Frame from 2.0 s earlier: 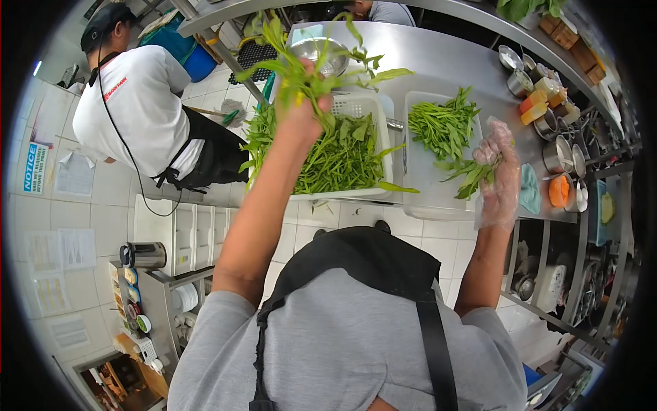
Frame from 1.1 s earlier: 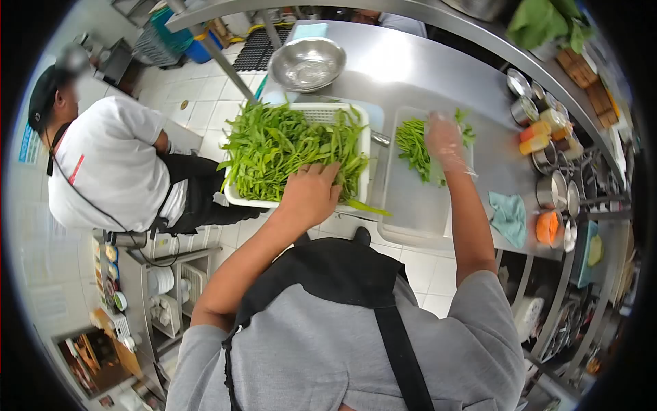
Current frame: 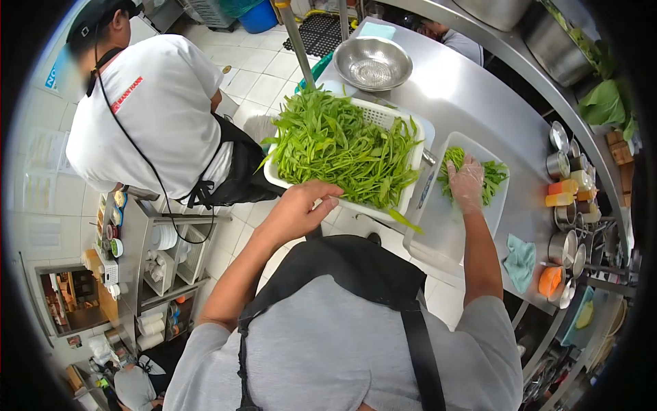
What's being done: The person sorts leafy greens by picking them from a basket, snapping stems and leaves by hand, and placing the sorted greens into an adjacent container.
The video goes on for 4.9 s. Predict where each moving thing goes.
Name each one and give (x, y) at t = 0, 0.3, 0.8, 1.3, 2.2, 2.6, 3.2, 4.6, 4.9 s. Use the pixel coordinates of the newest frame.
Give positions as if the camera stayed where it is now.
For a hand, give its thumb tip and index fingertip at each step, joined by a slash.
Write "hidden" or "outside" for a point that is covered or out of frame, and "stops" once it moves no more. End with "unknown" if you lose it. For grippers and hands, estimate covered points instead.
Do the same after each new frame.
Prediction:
leafy green sprig: hidden hidden hidden hidden (291, 150) (315, 150) hidden hidden hidden
left hand: (334, 203)/(339, 193) (315, 185)/(315, 174) (345, 195)/(345, 180) (315, 173)/(307, 167) (285, 144)/(285, 144) (301, 143)/(296, 133) (344, 164)/(351, 155) (372, 197)/(367, 161) (379, 191)/(382, 154)
right hand: (452, 161)/(467, 150) (467, 153)/(482, 143) (365, 198)/(376, 198) (372, 186)/(367, 184) (364, 194)/(359, 180) (389, 191)/(383, 177) (406, 182)/(402, 170) (424, 200)/(421, 193) (419, 195)/(414, 188)

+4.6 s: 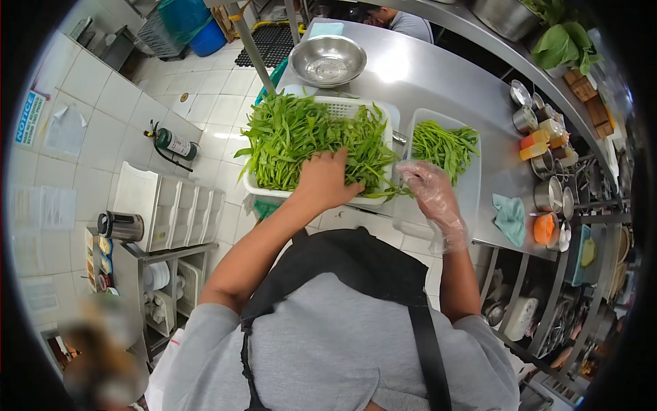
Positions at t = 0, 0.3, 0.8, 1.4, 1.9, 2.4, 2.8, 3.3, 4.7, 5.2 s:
large bunch of leafy greens: (344, 152) (346, 144) (311, 117) (261, 61) (199, 62) (171, 91) (194, 93) (261, 146) stops
left hand: (353, 186)/(341, 152) (359, 180)/(354, 144) (301, 135)/(303, 119) (233, 92)/(263, 76) (176, 86)/(196, 72) (161, 107)/(171, 99) (184, 111)/(192, 100) (230, 124)/(233, 117) (299, 192)/(301, 183) (335, 177)/(330, 165)
right hand: (405, 176)/(400, 170) (399, 172)/(392, 167) (406, 180)/(403, 172) (368, 181)/(364, 172) (366, 180)/(364, 172) (383, 164)/(384, 164) (375, 159)/(379, 161) (369, 159)/(378, 163) (370, 176)/(369, 175) (373, 177)/(370, 173)

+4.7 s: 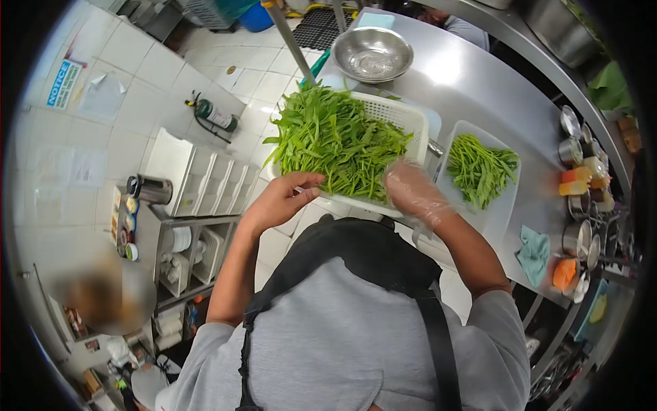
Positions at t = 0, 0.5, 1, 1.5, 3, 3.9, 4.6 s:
medium bunch of leafy greens: hidden hidden (378, 151) (340, 122) (238, 60) (227, 88) (292, 125)
left hand: (318, 192)/(322, 182) (358, 181)/(357, 167) (387, 180)/(389, 158) (329, 134)/(334, 117) (223, 67)/(258, 45) (233, 90)/(244, 79) (279, 105)/(284, 105)
right hand: (396, 186)/(396, 184) (399, 187)/(396, 183) (442, 183)/(440, 174) (442, 177)/(440, 171) (335, 143)/(340, 134) (368, 165)/(375, 162) (387, 179)/(392, 177)

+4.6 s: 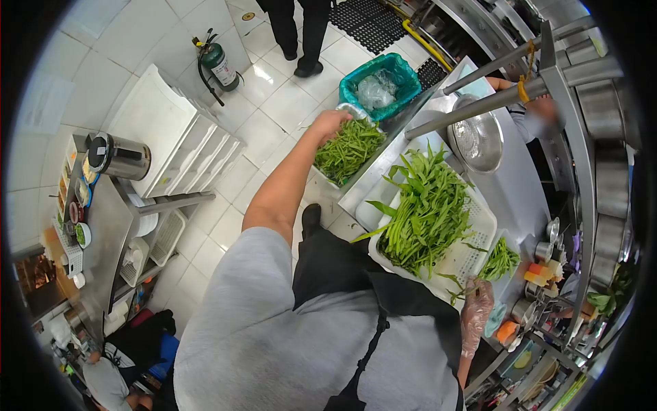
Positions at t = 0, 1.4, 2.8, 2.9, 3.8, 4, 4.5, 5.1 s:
branching green stems with leaves: hidden hidden (509, 248) (527, 257) (544, 283) (544, 304) (532, 287) (534, 284)
left hand: (347, 116)/(346, 115) (445, 281)/(436, 273) (498, 263)/(489, 261) (515, 276)/(504, 272) (536, 292)/(520, 299) (533, 300)/(512, 315) (523, 283)/(507, 307) (524, 286)/(510, 306)
right hand: (469, 284)/(471, 281) (490, 284)/(488, 276) (512, 283)/(528, 271) (511, 283)/(523, 271) (547, 315)/(561, 313) (555, 308)/(563, 307) (554, 290)/(564, 283) (557, 303)/(569, 301)

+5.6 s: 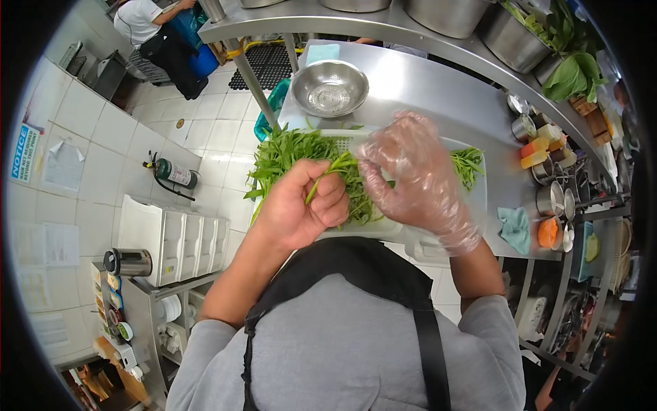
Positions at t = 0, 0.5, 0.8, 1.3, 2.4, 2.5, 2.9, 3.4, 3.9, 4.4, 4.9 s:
branching green stems with leaves: (337, 166) (357, 174) (356, 172) hidden hidden hidden hidden hidden hidden hidden hidden
narrow green leaf with stem: hidden hidden (419, 177) (506, 162) hidden hidden hidden hidden hidden hidden hidden
left hand: (320, 160)/(310, 195) (347, 167)/(340, 195) (327, 174)/(319, 207) (365, 206)/(360, 223) (291, 218)/(289, 206) (289, 220)/(288, 209) (292, 220)/(291, 210) (302, 213)/(300, 204) (320, 206)/(312, 186) (302, 188)/(292, 177) (269, 201)/(260, 189)
right hand: (370, 166)/(367, 153) (375, 164)/(372, 164) (432, 137)/(423, 133) (526, 142)/(520, 122) (338, 200)/(331, 183) (339, 205)/(329, 195) (339, 211)/(334, 206) (350, 201)/(349, 191) (372, 190)/(368, 172) (373, 195)/(378, 173) (307, 191)/(299, 178)

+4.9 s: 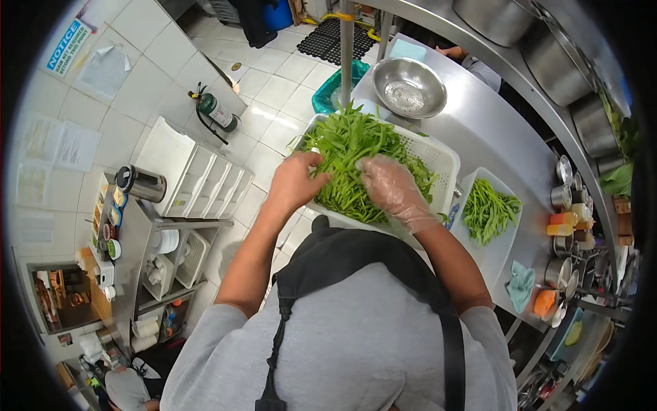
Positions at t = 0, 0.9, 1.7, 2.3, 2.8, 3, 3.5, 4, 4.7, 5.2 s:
thin green stalk with leaves: hidden hidden (391, 166) (400, 155) (404, 167) (407, 188) (411, 208) (448, 230) (447, 236) (445, 236)
left hand: (325, 174)/(317, 159) (362, 196)/(362, 185) (368, 173)/(375, 184) (367, 164)/(379, 183) (379, 173)/(378, 190) (402, 192)/(398, 208) (405, 209)/(401, 209) (356, 171)/(346, 154) (347, 139)/(337, 125) (380, 173)/(362, 179)
right hand: (364, 178)/(361, 163) (410, 190)/(404, 185) (433, 169)/(437, 146) (399, 181)/(399, 171) (414, 223)/(417, 212) (412, 202)/(412, 189) (416, 199)/(414, 203) (462, 184)/(455, 182) (459, 197)/(453, 193) (453, 195)/(446, 192)

